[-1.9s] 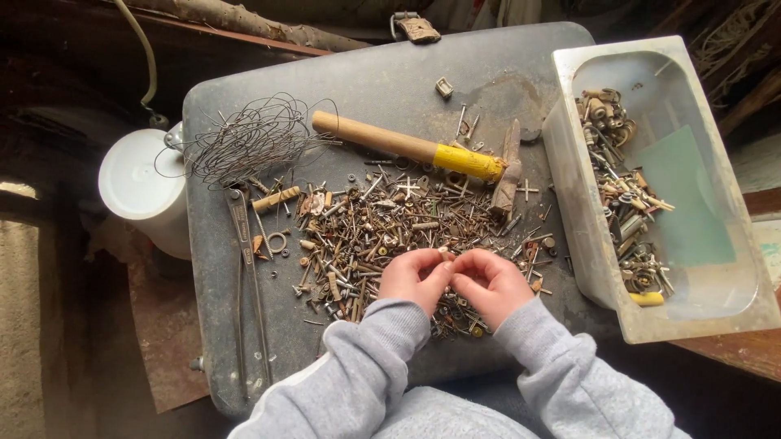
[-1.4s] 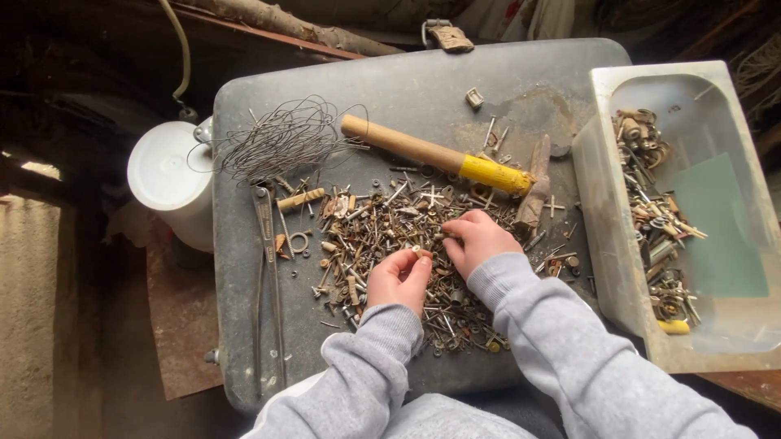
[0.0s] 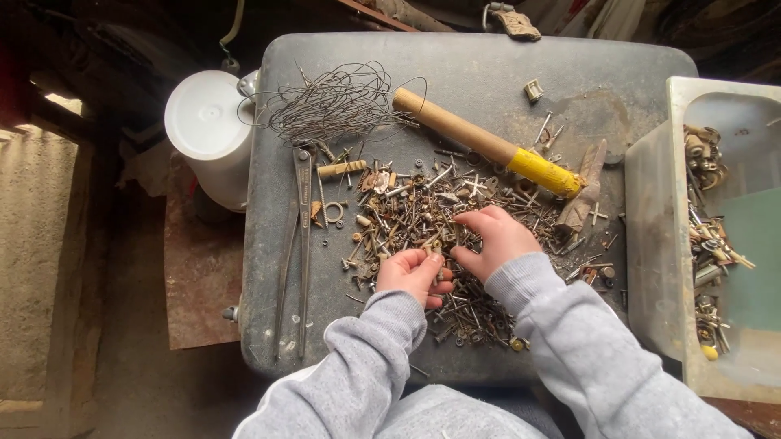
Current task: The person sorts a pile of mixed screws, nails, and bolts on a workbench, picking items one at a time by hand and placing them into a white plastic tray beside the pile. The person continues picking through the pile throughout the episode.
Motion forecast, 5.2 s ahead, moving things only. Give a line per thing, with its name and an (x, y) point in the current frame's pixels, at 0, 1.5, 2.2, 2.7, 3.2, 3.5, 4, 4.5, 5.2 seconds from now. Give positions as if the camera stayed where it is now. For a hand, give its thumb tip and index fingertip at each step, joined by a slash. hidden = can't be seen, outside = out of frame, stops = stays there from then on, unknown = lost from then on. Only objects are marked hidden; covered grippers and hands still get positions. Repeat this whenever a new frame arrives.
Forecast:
tan cylindrical sleeve: (430, 248) (416, 246) (464, 246) (525, 257) (669, 264) (707, 271) (713, 291) hidden hidden
rusty bolt: (459, 234) hidden (487, 255) (551, 263) (676, 267) (700, 275) hidden hidden hidden
left hand: (438, 256)/(441, 260) (426, 257)/(424, 251) (479, 259)/(476, 248) (543, 269)/(537, 258) (682, 279)/(677, 265) (714, 289)/(712, 284) (725, 309)/(733, 328) (687, 297)/(691, 288) (491, 291)/(486, 278)
right hand: (457, 249)/(456, 222) (439, 242)/(446, 243) (492, 245)/(492, 245) (552, 265)/(551, 267) (677, 269)/(664, 271) (703, 277)/(689, 278) (707, 289)/(694, 290) (702, 292)/(685, 287) (523, 307)/(524, 294)

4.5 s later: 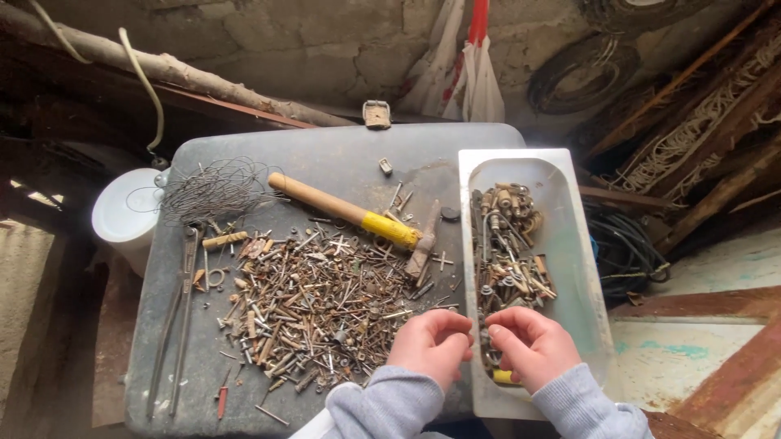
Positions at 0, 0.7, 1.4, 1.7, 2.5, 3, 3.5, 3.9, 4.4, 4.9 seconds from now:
small rusty screw: hidden hidden hidden (362, 358) (375, 341) (348, 352) (337, 349) (337, 353) (328, 356) (321, 350)
left hand: (464, 336)/(475, 328) (347, 345)/(346, 334) (335, 355)/(347, 336) (340, 362)/(345, 363) (320, 359)/(330, 358) (341, 353)/(351, 349) (334, 351)/(343, 351) (338, 357)/(346, 356) (325, 355)/(332, 361) (322, 354)/(326, 360)
right hand: (492, 331)/(485, 328) (376, 358)/(380, 347) (379, 358)/(384, 353) (362, 355)/(369, 342) (374, 340)/(381, 342) (354, 362)/(358, 358) (353, 364)/(363, 369) (342, 368)/(349, 369) (332, 384)/(330, 357) (359, 359)/(372, 364)

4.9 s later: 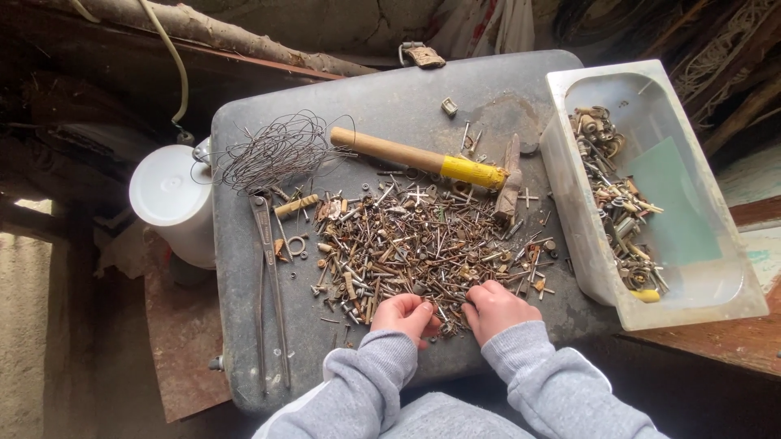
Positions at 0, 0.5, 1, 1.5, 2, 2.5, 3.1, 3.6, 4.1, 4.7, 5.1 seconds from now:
small rusty screw: (428, 301) (435, 302) (485, 282) (617, 218) hidden hidden hidden hidden hidden hidden hidden
left hand: (431, 305)/(436, 310) (437, 303)/(440, 309) (486, 282)/(482, 280) (623, 216)/(610, 223) (615, 160)/(612, 158) (624, 169)/(617, 165) (472, 270)/(478, 256) (352, 287)/(330, 268) (390, 273)/(376, 255) (401, 274)/(402, 255) (406, 264)/(409, 261)
right hand: (463, 305)/(476, 309) (473, 305)/(477, 311) (488, 295)/(488, 289) (617, 234)/(609, 230) (626, 165)/(608, 165) (601, 174)/(586, 165) (544, 213)/(528, 210) (441, 278)/(428, 272) (426, 287)/(416, 268) (417, 258)/(412, 249) (411, 254)/(402, 234)

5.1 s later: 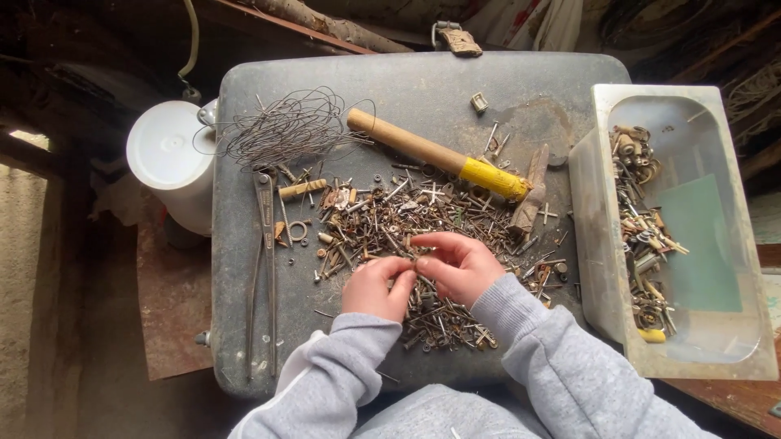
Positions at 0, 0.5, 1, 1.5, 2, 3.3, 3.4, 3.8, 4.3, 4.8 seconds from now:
round-headed metal bolt: (414, 263) (376, 269) (393, 271) (378, 284) (374, 284) (537, 261) (565, 259) (637, 250) hidden hidden
beige tubular fastener: hidden hidden hidden hidden hidden (549, 261) (578, 258) (644, 250) (608, 243) (624, 254)
left hand: (412, 273)/(416, 269) (377, 276)/(381, 270) (393, 281)/(399, 274) (377, 289)/(384, 283) (372, 290)/(378, 286) (538, 270)/(539, 260) (570, 267)/(571, 258) (641, 259)/(635, 251) (644, 262)/(626, 254) (633, 280)/(621, 254)
right hand: (419, 266)/(412, 241) (396, 267)/(403, 255) (416, 274)/(416, 254) (409, 278)/(389, 258) (415, 281)/(399, 274) (539, 282)/(541, 267) (566, 278)/(569, 264) (632, 263)/(634, 251) (610, 258)/(609, 245) (630, 263)/(619, 244)

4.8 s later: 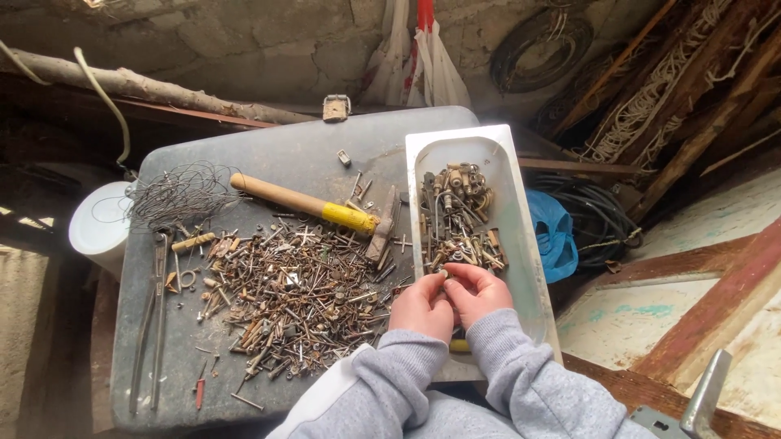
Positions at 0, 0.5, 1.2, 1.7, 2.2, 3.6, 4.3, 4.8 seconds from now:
thin rusty screw: hidden hidden hidden hidden hidden (321, 327) (407, 310) (495, 283)
left hand: (440, 297)/(443, 276) (446, 301)/(450, 292) (330, 317)/(343, 304) (272, 347)/(261, 313) (270, 345)/(269, 326) (312, 328)/(316, 327) (397, 312)/(395, 315) (485, 295)/(489, 290)
right hand: (448, 284)/(443, 267) (452, 283)/(452, 264) (410, 298)/(405, 282) (355, 344)/(356, 324) (331, 322)/(347, 314) (322, 336)/(328, 333) (407, 317)/(410, 308) (498, 305)/(498, 288)

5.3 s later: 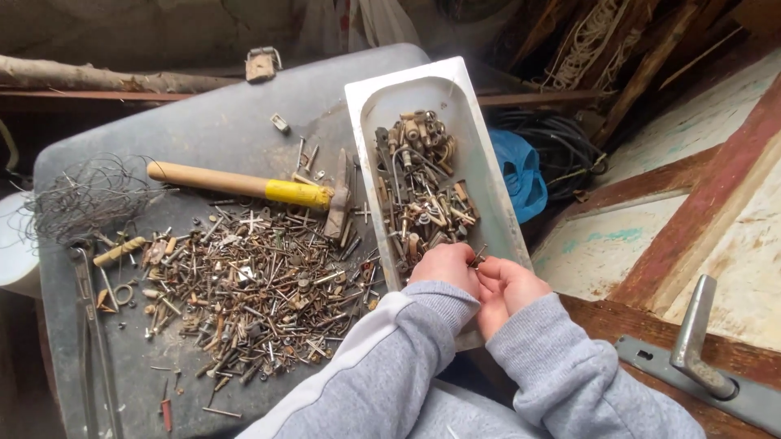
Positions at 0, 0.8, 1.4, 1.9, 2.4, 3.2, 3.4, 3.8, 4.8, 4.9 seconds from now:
slim dark screw: hidden hidden hidden (319, 294) (309, 291) (386, 270) (410, 254) (466, 249) hidden hidden
left hand: (471, 270)/(476, 270) (338, 310)/(350, 297) (247, 340)/(239, 310) (240, 345)/(230, 321) (277, 313)/(286, 293) (380, 272)/(381, 262) (405, 264)/(407, 255) (455, 259)/(463, 248) (336, 279)/(350, 268) (307, 294)/(319, 278)
right hand: (474, 263)/(477, 254) (426, 298)/(410, 282) (330, 299)/(330, 267) (326, 299)/(327, 298) (307, 302)/(314, 293) (381, 283)/(388, 272) (411, 274)/(412, 264) (456, 266)/(461, 243) (393, 292)/(381, 278) (364, 308)/(352, 291)

